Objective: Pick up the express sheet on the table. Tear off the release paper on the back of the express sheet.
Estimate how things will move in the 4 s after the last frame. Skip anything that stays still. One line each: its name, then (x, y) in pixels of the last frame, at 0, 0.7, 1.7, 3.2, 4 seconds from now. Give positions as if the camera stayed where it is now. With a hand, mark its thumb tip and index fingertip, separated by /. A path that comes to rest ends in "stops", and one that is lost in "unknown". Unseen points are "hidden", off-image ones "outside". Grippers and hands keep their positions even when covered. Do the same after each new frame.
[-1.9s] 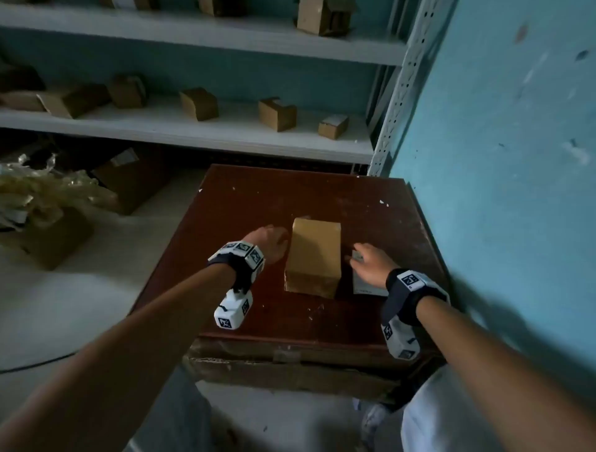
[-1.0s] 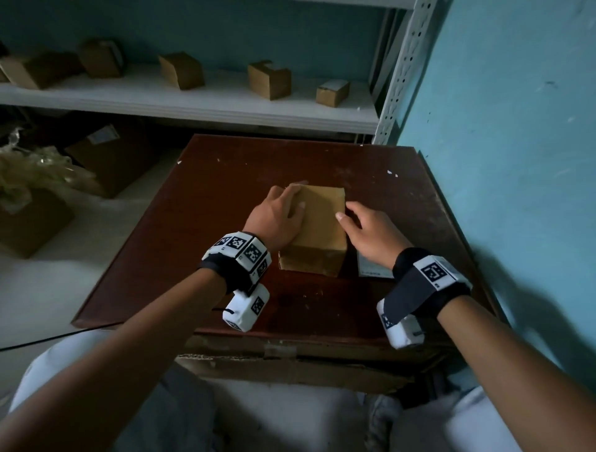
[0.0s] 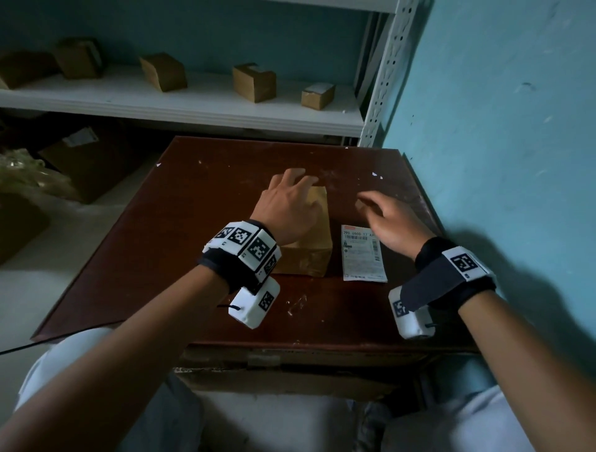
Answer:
white express label sheet: (362, 253) (364, 253) (362, 236) (325, 188) (328, 191)
left hand: (319, 202)/(316, 173) (351, 231)/(351, 207) (351, 227)/(350, 206) (320, 189)/(324, 197) (320, 193)/(324, 198)
right hand: (356, 203)/(356, 193) (367, 243)/(374, 224) (383, 210)/(382, 208) (318, 205)/(322, 190) (319, 203)/(324, 189)

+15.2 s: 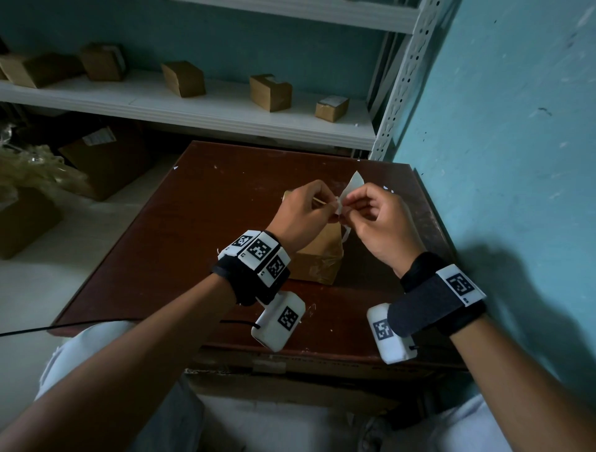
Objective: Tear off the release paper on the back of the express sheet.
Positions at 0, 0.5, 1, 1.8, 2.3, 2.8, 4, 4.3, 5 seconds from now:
white express label sheet: (348, 205) (343, 210) (344, 207) (343, 208) (342, 213) (341, 213) (341, 211) (338, 216) (337, 217)
right hand: (347, 211)/(343, 202) (347, 212)/(344, 204) (347, 212)/(342, 208) (351, 210)/(345, 208) (346, 210)/(345, 210) (344, 211)/(341, 213) (348, 207)/(349, 213) (343, 211)/(342, 216) (344, 208)/(342, 210)

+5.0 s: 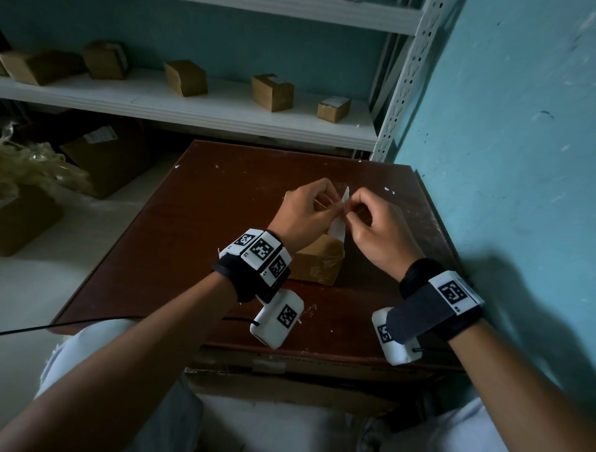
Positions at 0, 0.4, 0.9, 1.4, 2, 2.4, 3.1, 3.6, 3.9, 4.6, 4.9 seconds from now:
white express label sheet: (339, 218) (341, 216) (341, 215) (339, 211) (345, 203) (343, 208) (341, 222) (336, 224) (335, 224) (332, 220) (330, 220)
left hand: (342, 200)/(340, 203) (339, 199)/(340, 202) (339, 199)/(339, 202) (337, 194)/(338, 199) (353, 208)/(348, 187) (347, 215)/(344, 189) (333, 191)/(322, 171) (337, 194)/(326, 176) (343, 191)/(332, 199) (337, 194)/(330, 200) (337, 193)/(332, 198)
right hand: (346, 209)/(344, 211) (348, 207)/(348, 212) (350, 207)/(351, 213) (350, 208)/(350, 212) (357, 197)/(349, 200) (351, 195)/(355, 193) (350, 189)/(347, 190) (352, 190)/(349, 193) (349, 191)/(349, 196) (354, 184)/(345, 195) (354, 186)/(345, 196)

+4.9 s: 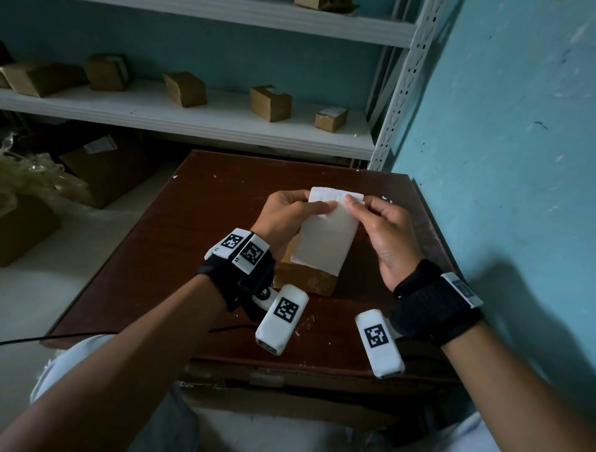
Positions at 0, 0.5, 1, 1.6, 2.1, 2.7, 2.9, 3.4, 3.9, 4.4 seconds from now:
white express label sheet: (327, 231) (330, 233) (332, 234) (331, 231) (330, 234) (332, 235) (340, 244) (342, 230) (335, 220) (338, 219)
right hand: (350, 198)/(342, 207) (347, 202)/(343, 207) (346, 205)/(341, 203) (348, 200)/(342, 197) (346, 203)/(343, 209) (348, 203)/(341, 200) (345, 211)/(344, 218) (347, 204)/(364, 201) (343, 204)/(342, 209) (350, 205)/(348, 203)

